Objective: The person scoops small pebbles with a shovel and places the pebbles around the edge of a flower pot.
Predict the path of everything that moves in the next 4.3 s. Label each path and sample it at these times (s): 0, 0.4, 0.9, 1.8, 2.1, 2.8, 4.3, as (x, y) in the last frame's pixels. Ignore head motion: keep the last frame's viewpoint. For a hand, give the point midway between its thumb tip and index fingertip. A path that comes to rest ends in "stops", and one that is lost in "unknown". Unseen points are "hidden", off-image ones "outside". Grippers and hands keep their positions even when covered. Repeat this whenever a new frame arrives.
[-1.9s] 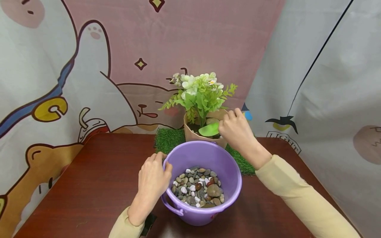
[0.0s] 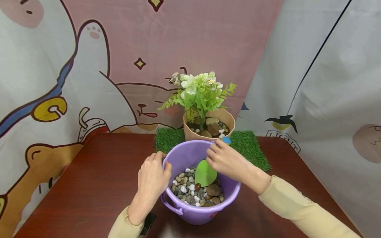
green toy shovel with yellow handle: (207, 171) (207, 171) (204, 177) (203, 177) (193, 181) (194, 182) (200, 165)
small white pebbles: hidden hidden hidden hidden hidden (179, 195) (180, 173)
right hand: (217, 158) (216, 157) (216, 162) (213, 160) (207, 164) (207, 169) (217, 157)

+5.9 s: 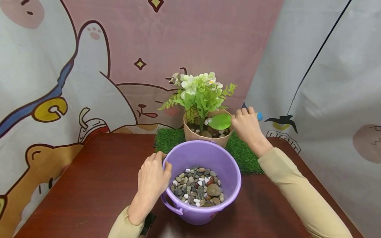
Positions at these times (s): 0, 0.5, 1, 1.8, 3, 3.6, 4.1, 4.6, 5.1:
green toy shovel with yellow handle: (223, 121) (224, 119) (227, 128) (217, 161) (214, 177) (210, 183) (209, 184) (210, 184) (207, 182)
round tan stone with small gray pebble: (214, 190) (214, 190) (214, 190) (214, 190) (210, 195) (208, 197) (209, 198) (209, 198) (203, 195)
right hand: (243, 120) (245, 121) (250, 128) (231, 146) (222, 160) (218, 166) (215, 170) stops

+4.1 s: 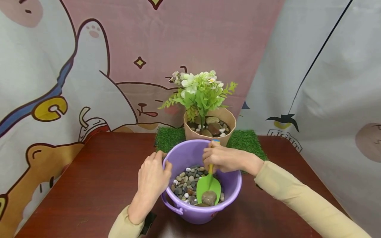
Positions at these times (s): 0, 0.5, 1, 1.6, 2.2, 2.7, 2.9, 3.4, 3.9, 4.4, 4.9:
green toy shovel with yellow handle: (209, 184) (210, 184) (207, 181) (208, 168) (214, 154) (223, 139) (226, 135) (230, 125) (221, 118) (214, 116) (213, 116)
round tan stone with small gray pebble: (209, 198) (209, 197) (203, 195) (199, 175) (204, 158) (212, 140) (215, 135) (219, 124) hidden hidden hidden
right hand: (215, 170) (215, 171) (216, 171) (220, 159) (229, 146) (239, 135) (243, 131) (246, 123) (239, 115) (230, 113) (232, 113)

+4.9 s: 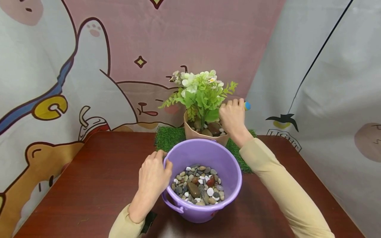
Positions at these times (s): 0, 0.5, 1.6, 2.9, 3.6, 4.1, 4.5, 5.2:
green toy shovel with yellow handle: (214, 115) (225, 117) (209, 171) (197, 182) (196, 182) (195, 177) (199, 176) (217, 145)
oblong brown stone: (193, 190) (193, 190) (193, 190) (180, 193) (179, 191) (178, 187) (181, 185) (196, 147)
right hand: (232, 113) (248, 118) (223, 158) (212, 169) (209, 171) (209, 166) (213, 164) (233, 139)

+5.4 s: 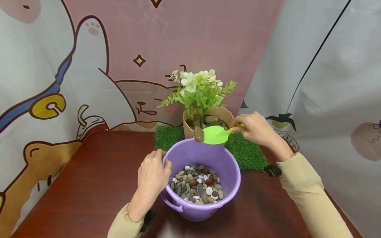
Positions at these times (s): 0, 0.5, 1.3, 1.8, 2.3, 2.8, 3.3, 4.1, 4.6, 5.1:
green toy shovel with yellow handle: (219, 134) (213, 123) (205, 121) (207, 124) (209, 146) (210, 168) (204, 175) (198, 181) (196, 183) (193, 182)
oblong brown stone: (199, 134) (193, 121) hidden hidden hidden hidden hidden hidden hidden hidden
small reddish-brown pebble with white pebble: (193, 182) (193, 182) (193, 182) (193, 182) (193, 182) (193, 182) (189, 186) (183, 194) (181, 193) (177, 191)
right hand: (236, 130) (231, 122) (224, 124) (228, 126) (232, 141) (226, 157) (219, 162) (212, 169) (208, 171) (207, 170)

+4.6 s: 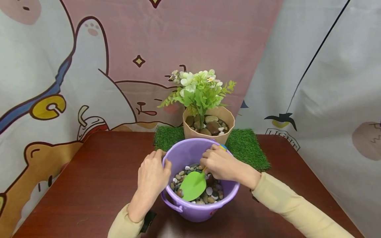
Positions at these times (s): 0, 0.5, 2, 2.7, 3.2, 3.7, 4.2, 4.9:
green toy shovel with yellow handle: (195, 183) (193, 182) (218, 150) (220, 130) (216, 128) (209, 151) (196, 177) (196, 181)
small reddish-brown pebble with white pebble: (180, 193) (176, 191) (197, 154) (200, 128) hidden hidden hidden hidden
right hand: (208, 171) (207, 170) (236, 144) (239, 124) (236, 123) (230, 143) (217, 165) (215, 149)

